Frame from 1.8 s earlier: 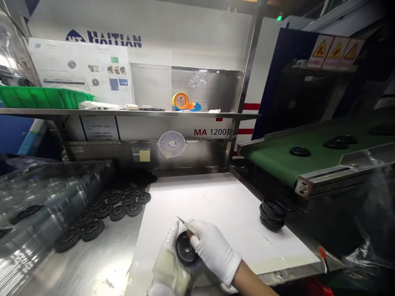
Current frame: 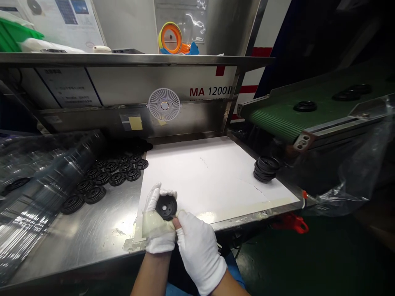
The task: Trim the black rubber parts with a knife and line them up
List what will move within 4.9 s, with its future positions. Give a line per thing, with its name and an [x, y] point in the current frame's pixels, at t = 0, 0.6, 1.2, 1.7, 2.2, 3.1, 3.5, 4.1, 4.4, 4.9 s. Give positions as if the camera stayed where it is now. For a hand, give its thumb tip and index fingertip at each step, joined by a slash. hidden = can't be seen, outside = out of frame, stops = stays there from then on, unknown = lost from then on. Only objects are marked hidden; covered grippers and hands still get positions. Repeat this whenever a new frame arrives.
small trimming knife: [174, 217] [173, 220] [175, 218] [179, 219] [176, 219] [183, 216] stops
left hand: [161, 193]/[158, 184] [161, 193]/[159, 186] [159, 195]/[156, 188] [163, 194]/[164, 189] [161, 193]/[161, 187] [166, 196]/[169, 187] [165, 193]/[164, 188] [163, 194]/[162, 189] stops
right hand: [178, 220]/[178, 225] [178, 222]/[178, 229] [180, 223]/[179, 230] [181, 224]/[181, 231] [180, 224]/[179, 231] [186, 221]/[185, 226] stops

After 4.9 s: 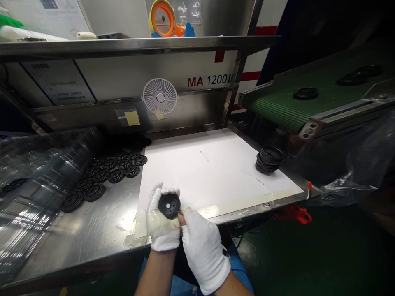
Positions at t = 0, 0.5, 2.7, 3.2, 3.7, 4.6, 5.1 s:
small trimming knife: [180, 212] [180, 214] hidden [281, 158] [273, 148] [181, 203] [179, 205]
black rubber disc: [270, 155] [270, 155] [270, 155] [270, 155] [271, 156] [162, 205] [165, 202]

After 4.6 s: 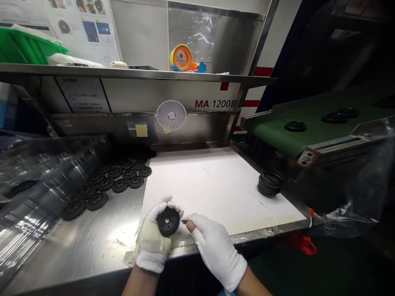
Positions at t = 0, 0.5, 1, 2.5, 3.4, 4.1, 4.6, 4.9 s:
small trimming knife: [186, 220] [183, 222] [185, 222] [180, 230] [174, 233] [180, 229] [173, 237] [176, 233]
left hand: [168, 203]/[169, 196] [168, 200]/[166, 195] [168, 203]/[171, 193] [167, 206]/[172, 195] [162, 206]/[163, 195] [161, 207]/[164, 197] [160, 208]/[159, 199] [160, 208]/[157, 199]
right hand: [189, 223]/[190, 233] [186, 226]/[186, 233] [187, 225]/[188, 233] [184, 233]/[183, 241] [180, 237]/[179, 245] [182, 234]/[183, 242] [180, 239]/[180, 249] [181, 236]/[180, 246]

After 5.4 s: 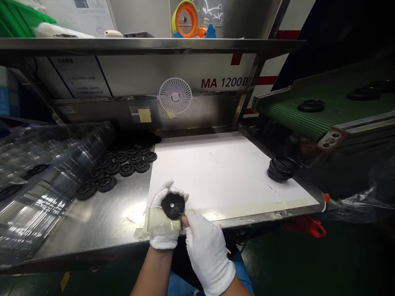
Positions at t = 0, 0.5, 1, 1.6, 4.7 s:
small trimming knife: [185, 215] [187, 210] [184, 216] [190, 214] [232, 146]
black rubber disc: [173, 206] [174, 206] [173, 205] [182, 201] hidden
black rubber disc: [282, 165] [282, 165] [282, 165] [282, 165] [230, 163]
left hand: [168, 190]/[170, 182] [168, 191]/[173, 182] [168, 191]/[170, 182] [176, 187]/[175, 179] [149, 181]/[152, 170]
right hand: [188, 218]/[187, 225] [190, 217]/[189, 224] [188, 219]/[185, 227] [196, 218]/[194, 225] [227, 152]/[222, 153]

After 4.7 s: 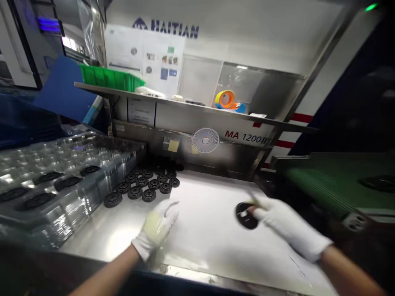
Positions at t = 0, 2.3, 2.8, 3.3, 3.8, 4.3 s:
small trimming knife: [255, 200] [264, 207] [233, 217] [204, 226] [201, 217] [206, 221]
black rubber disc: [247, 215] hidden hidden [176, 219] [190, 217] [191, 217]
right hand: [251, 205]/[245, 203] [263, 209]/[258, 210] unknown

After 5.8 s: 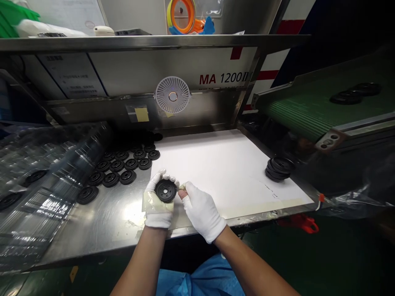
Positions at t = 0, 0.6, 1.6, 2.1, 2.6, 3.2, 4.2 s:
small trimming knife: [181, 188] [172, 196] [177, 195] stops
right hand: [181, 193]/[181, 195] [174, 199]/[176, 204] [182, 204]/[179, 209] unknown

